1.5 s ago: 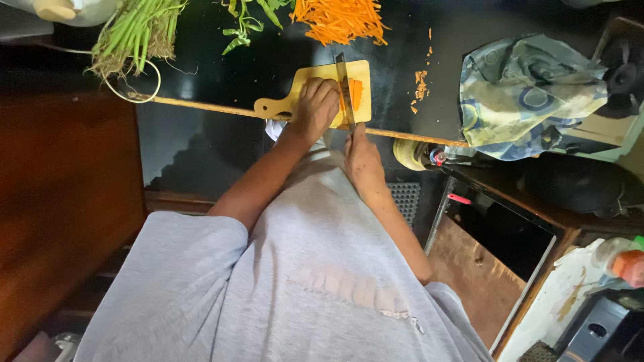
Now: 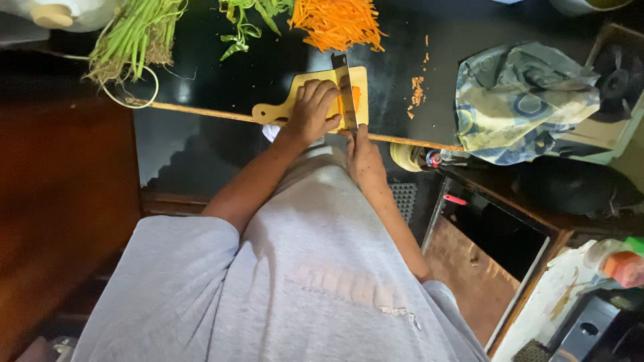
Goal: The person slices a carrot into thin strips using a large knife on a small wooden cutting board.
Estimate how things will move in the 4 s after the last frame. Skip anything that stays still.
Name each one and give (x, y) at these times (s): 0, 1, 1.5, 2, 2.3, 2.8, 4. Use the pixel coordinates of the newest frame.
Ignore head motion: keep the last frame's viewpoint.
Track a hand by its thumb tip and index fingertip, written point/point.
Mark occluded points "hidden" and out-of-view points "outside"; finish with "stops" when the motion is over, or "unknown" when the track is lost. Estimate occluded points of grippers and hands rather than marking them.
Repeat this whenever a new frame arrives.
left hand: (339, 119)/(339, 91) (337, 113)/(338, 96) (339, 101)/(335, 89) (338, 103)/(337, 88) stops
right hand: (349, 139)/(358, 132) (343, 139)/(352, 131) (345, 138)/(353, 131) (342, 137)/(351, 129) (344, 131)/(355, 123) (345, 136)/(352, 132) (345, 134)/(353, 118)

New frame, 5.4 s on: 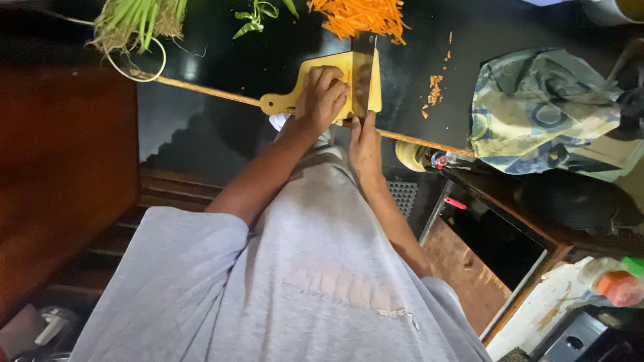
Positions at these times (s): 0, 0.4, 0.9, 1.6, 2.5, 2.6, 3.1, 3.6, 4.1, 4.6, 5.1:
steel cleaver: (362, 78) (354, 85) (349, 84) (379, 83) (387, 109) (385, 111) (375, 112) (372, 113) (364, 110) (360, 104) (354, 104)
left hand: (347, 93)/(343, 89) (345, 90)/(342, 88) (344, 92)/(342, 87) (344, 94)/(340, 77) (341, 97)/(340, 77) (339, 94)/(340, 76) (327, 80)/(327, 73) (350, 104)/(356, 75) (337, 97)/(338, 72) (337, 94)/(334, 87) (333, 91)/(341, 78)
right hand: (355, 116)/(359, 110) (350, 129)/(353, 122) (347, 130)/(354, 126) (368, 125)/(368, 122) (370, 148)/(371, 144) (369, 149)/(369, 144) (364, 152)/(364, 152) (360, 149)/(362, 147) (356, 149)/(359, 146) (353, 143)/(359, 138) (349, 145)/(356, 138)

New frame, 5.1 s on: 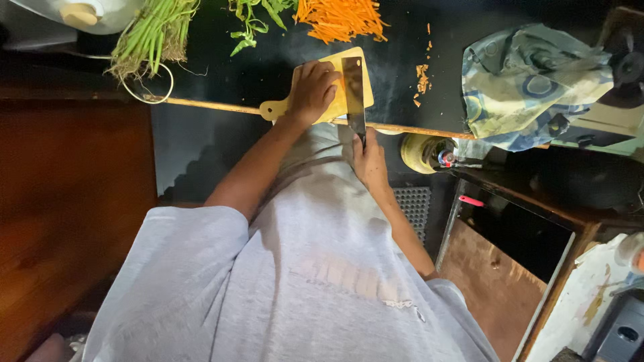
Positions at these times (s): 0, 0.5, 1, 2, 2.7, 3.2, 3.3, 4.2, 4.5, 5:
steel cleaver: (355, 98) (360, 98) (352, 96) (358, 81) (344, 84) (337, 85) (336, 86) (361, 75) (374, 83) (353, 94)
right hand: (355, 137)/(362, 129) (358, 136)/(364, 130) (354, 135)/(360, 125) (355, 119)/(359, 116) (345, 125)/(351, 119) (341, 130)/(348, 124) (340, 129)/(347, 123) (355, 115)/(355, 108) (364, 123)/(363, 124) (354, 130)/(359, 132)

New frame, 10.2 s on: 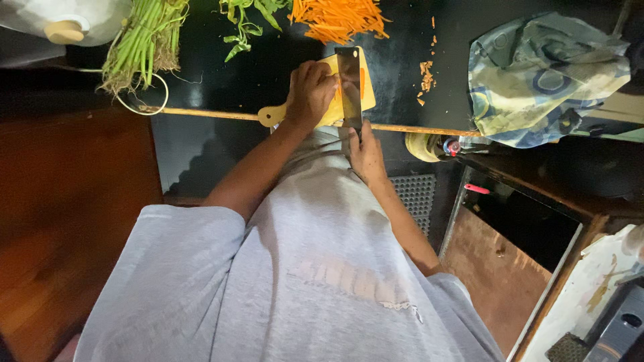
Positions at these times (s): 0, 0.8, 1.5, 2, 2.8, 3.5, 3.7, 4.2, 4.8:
steel cleaver: (350, 90) (350, 89) (337, 83) (346, 86) (347, 93) (343, 90) (343, 89) (349, 85) (372, 86)
left hand: (337, 87)/(335, 79) (336, 89)/(335, 82) (336, 84)/(332, 64) (334, 85)/(333, 70) (334, 83)/(332, 75) (334, 80)/(331, 76) (333, 81)/(332, 76) (336, 82)/(333, 76) (333, 83)/(335, 67)
right hand: (351, 131)/(361, 120) (349, 130)/(357, 118) (343, 134)/(347, 126) (344, 126)/(352, 116) (347, 132)/(352, 130) (340, 130)/(347, 127) (339, 130)/(347, 128) (341, 124)/(343, 114) (358, 125)/(356, 122)

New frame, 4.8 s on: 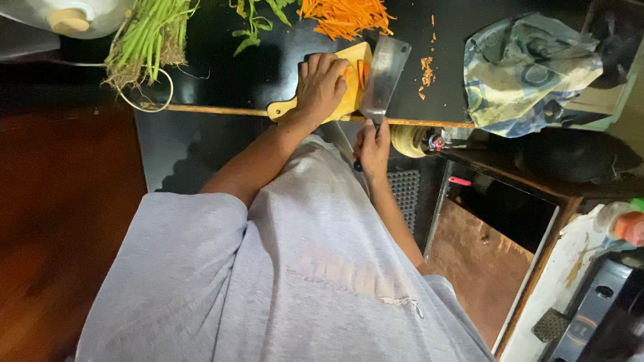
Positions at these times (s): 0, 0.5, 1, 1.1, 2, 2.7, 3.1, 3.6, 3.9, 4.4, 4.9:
steel cleaver: (382, 82) (371, 87) (378, 95) (381, 97) (354, 89) (353, 91) (353, 90) (396, 109) (396, 115) (380, 106) (388, 110)
carrot piece: (348, 74) (346, 81) (340, 85) (339, 86) (330, 93) (325, 82) (324, 86) (322, 92) (321, 95) hidden hidden
left hand: (343, 80)/(346, 63) (344, 82)/(344, 75) (348, 79)/(347, 74) (348, 74)/(346, 71) (321, 82)/(323, 80) (323, 94)/(320, 69) (327, 93)/(329, 68) (337, 76)/(339, 72) (322, 82)/(323, 83) (329, 86)/(333, 60) (348, 93)/(356, 76)
right hand: (369, 121)/(366, 118) (363, 130)/(362, 129) (367, 134)/(367, 134) (368, 135)/(367, 135) (356, 124)/(361, 123) (354, 130)/(359, 129) (351, 127)/(358, 130) (379, 145)/(379, 147) (381, 148)/(380, 152) (369, 142)/(369, 140) (374, 148)/(373, 150)

